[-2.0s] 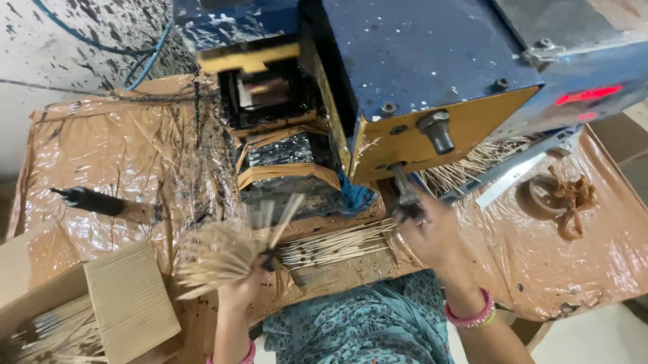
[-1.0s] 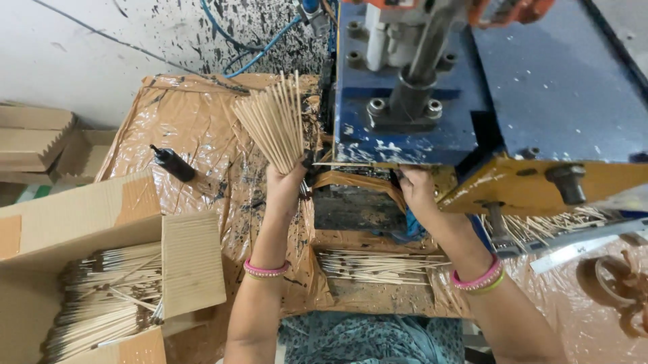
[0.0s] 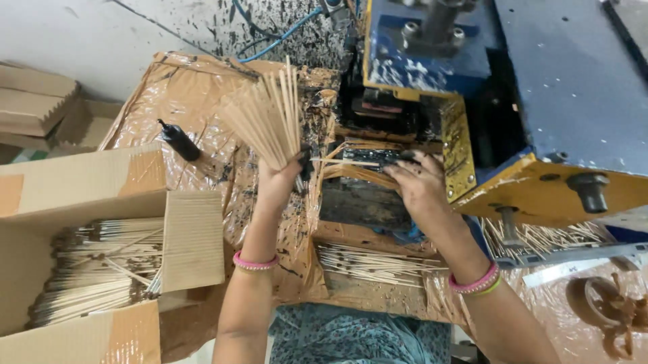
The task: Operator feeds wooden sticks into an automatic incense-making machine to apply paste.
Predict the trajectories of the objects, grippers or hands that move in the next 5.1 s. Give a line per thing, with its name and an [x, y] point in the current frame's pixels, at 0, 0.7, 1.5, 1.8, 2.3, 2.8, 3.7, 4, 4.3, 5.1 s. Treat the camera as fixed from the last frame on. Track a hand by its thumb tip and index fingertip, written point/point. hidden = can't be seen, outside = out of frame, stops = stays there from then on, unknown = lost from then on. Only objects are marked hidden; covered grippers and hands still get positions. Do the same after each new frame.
bundle of wooden sticks: [268, 121] [281, 173] [270, 137] [291, 112] [269, 150] [340, 247] [292, 114] [243, 210] [338, 242] [296, 116]
wooden stick: [347, 162] [372, 176] hidden hidden hidden hidden hidden hidden hidden hidden
wooden stick: hidden hidden [358, 182] [363, 157] [380, 171] hidden hidden hidden hidden hidden
wooden stick: hidden hidden hidden hidden hidden [397, 249] [366, 156] hidden hidden hidden
wooden stick: hidden hidden hidden hidden hidden hidden hidden [275, 164] [401, 232] [349, 155]
left hand: [299, 164]/[299, 148] [306, 195]/[308, 188] [297, 181]/[308, 166] [316, 155]/[317, 148] [300, 183]/[302, 174] [324, 252]/[326, 243] [319, 153]/[321, 144] [281, 218]/[282, 209] [327, 249]/[329, 242] [317, 157]/[315, 136]
right hand: [402, 181]/[389, 168] [438, 202]/[433, 191] [414, 204]/[404, 188] [420, 185]/[408, 162] [438, 207]/[433, 193] [431, 261]/[427, 235] [414, 176]/[412, 163] [531, 242]/[538, 230] [443, 257]/[442, 229] [416, 185]/[411, 172]

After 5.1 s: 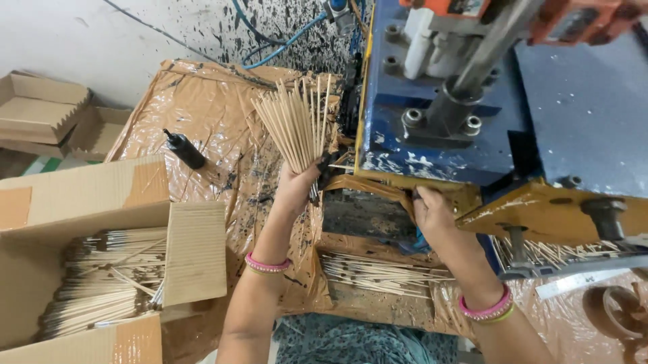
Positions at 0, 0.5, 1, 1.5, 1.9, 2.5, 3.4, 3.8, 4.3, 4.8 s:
bundle of wooden sticks: [295, 129] [230, 235] [279, 152] [291, 129] [250, 236] [277, 179] [267, 174] [353, 256] [305, 121] [289, 133]
wooden stick: hidden [278, 199] [357, 195] [347, 168] hidden hidden hidden hidden hidden hidden
wooden stick: hidden hidden hidden hidden hidden [364, 218] [402, 190] hidden hidden hidden
wooden stick: hidden hidden hidden hidden hidden hidden hidden [406, 258] [369, 165] [369, 166]
left hand: [316, 171]/[315, 150] [268, 246]/[271, 236] [302, 190]/[300, 173] [315, 171]/[315, 156] [276, 254]/[274, 242] [305, 211]/[308, 200] [295, 209]/[300, 202] [334, 275]/[339, 269] [322, 159]/[326, 154] [318, 169]/[320, 167]
right hand: [418, 199]/[413, 185] [529, 267]/[537, 254] [416, 217]/[405, 203] [419, 202]/[415, 197] [505, 252]/[511, 240] [419, 232]/[414, 219] [476, 236]/[470, 223] [432, 270]/[431, 248] [423, 185]/[408, 169] [425, 187]/[421, 174]

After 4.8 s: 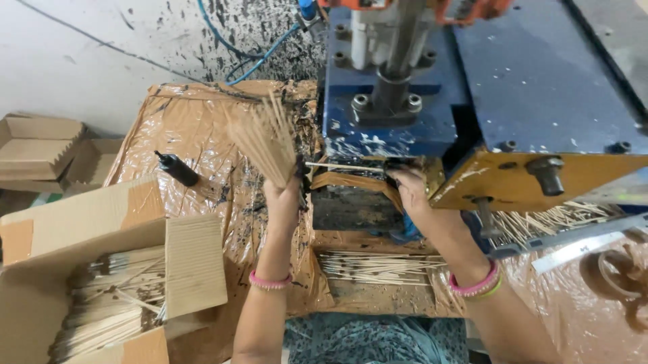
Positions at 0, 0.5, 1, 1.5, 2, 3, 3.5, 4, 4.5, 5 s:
bundle of wooden sticks: [267, 144] [359, 263] [266, 124] [266, 129] [331, 248] [276, 136] [253, 259] [260, 127] [277, 122] [251, 228]
wooden stick: hidden [394, 256] [335, 161] [338, 160] hidden hidden hidden hidden hidden hidden
wooden stick: hidden hidden hidden hidden [380, 240] [351, 163] hidden hidden hidden hidden
wooden stick: hidden hidden hidden hidden hidden hidden [311, 228] [329, 165] [346, 160] hidden
left hand: [298, 175]/[300, 173] [335, 273]/[339, 261] [294, 159]/[297, 153] [295, 164]/[299, 160] [324, 270]/[324, 256] [302, 173]/[304, 169] [286, 259]/[292, 252] [289, 160]/[292, 164] [302, 160]/[306, 155] [287, 242]/[290, 233]
right hand: [400, 182]/[395, 170] [438, 257]/[433, 248] [384, 181]/[373, 164] [389, 176]/[382, 166] [436, 252]/[436, 226] [402, 177]/[393, 170] [455, 244]/[454, 230] [377, 178]/[364, 171] [397, 174]/[391, 163] [490, 242]/[502, 227]

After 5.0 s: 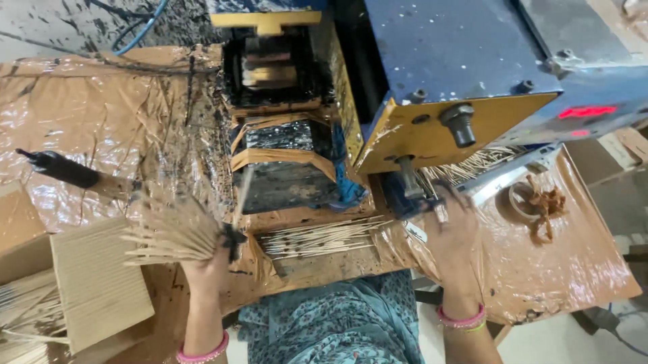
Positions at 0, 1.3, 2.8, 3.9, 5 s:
bundle of wooden sticks: [177, 233] [163, 185] [208, 200] [195, 92] [200, 145]
wooden stick: [243, 195] [324, 142] hidden hidden hidden
left hand: [224, 239]/[226, 229] [206, 199]/[209, 189] [224, 217]/[224, 205] [229, 133]/[231, 135] [225, 181]/[227, 168]
right hand: [427, 202]/[436, 186] [401, 176]/[395, 172] [387, 175]/[381, 163] [346, 159]/[342, 144] [341, 186]/[330, 175]

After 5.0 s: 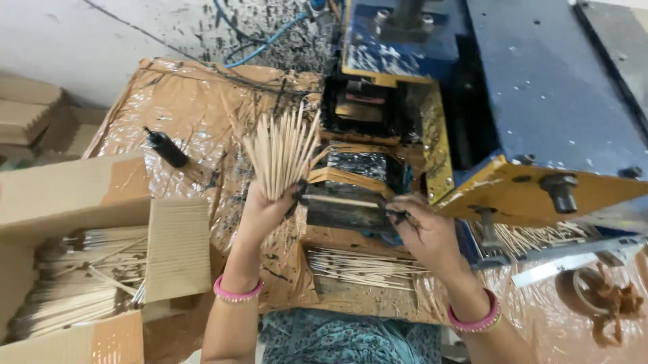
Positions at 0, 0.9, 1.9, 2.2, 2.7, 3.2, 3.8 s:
bundle of wooden sticks: [281, 155] [250, 219] [273, 111] [263, 120] [267, 230] [262, 114] [253, 132]
wooden stick: [342, 201] [402, 165] hidden hidden hidden hidden hidden
wooden stick: hidden hidden [326, 154] [339, 157] hidden hidden hidden
wooden stick: hidden hidden hidden hidden [332, 219] [328, 156] [343, 160]
left hand: [293, 190]/[299, 179] [268, 235]/[268, 227] [299, 149]/[302, 149] [296, 153]/[300, 154] [289, 242]/[295, 236] [285, 151]/[289, 152] [286, 169]/[289, 164]
right hand: [401, 219]/[393, 207] [476, 227]/[476, 219] [394, 185]/[387, 164] [394, 177]/[390, 165] [459, 252]/[467, 238] [381, 175]/[371, 164] [405, 191]/[399, 181]

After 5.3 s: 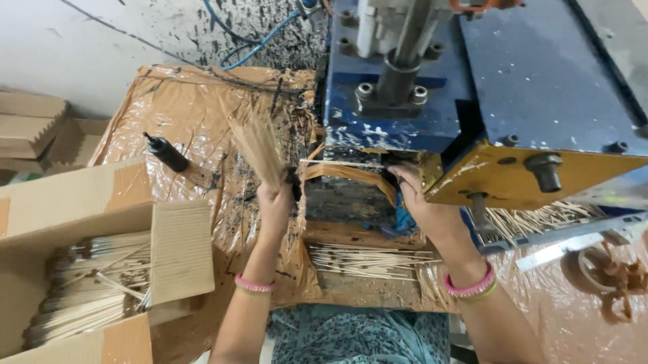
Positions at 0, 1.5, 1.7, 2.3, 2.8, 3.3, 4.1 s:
bundle of wooden sticks: [260, 149] [265, 138] [252, 227] [267, 160] [275, 118] [250, 228] [273, 113]
wooden stick: hidden hidden hidden [337, 193] [319, 160] hidden hidden
left hand: [287, 180]/[291, 183] [291, 171]/[293, 169] [266, 244]/[267, 232] [288, 187]/[295, 179] [297, 154]/[301, 149] [260, 248]/[260, 236] [293, 148]/[298, 144]
right hand: [403, 180]/[395, 169] [395, 175]/[390, 167] [475, 220]/[477, 217] [397, 201]/[393, 190] [395, 184]/[388, 168] [498, 225]/[499, 214] [389, 170]/[375, 159]

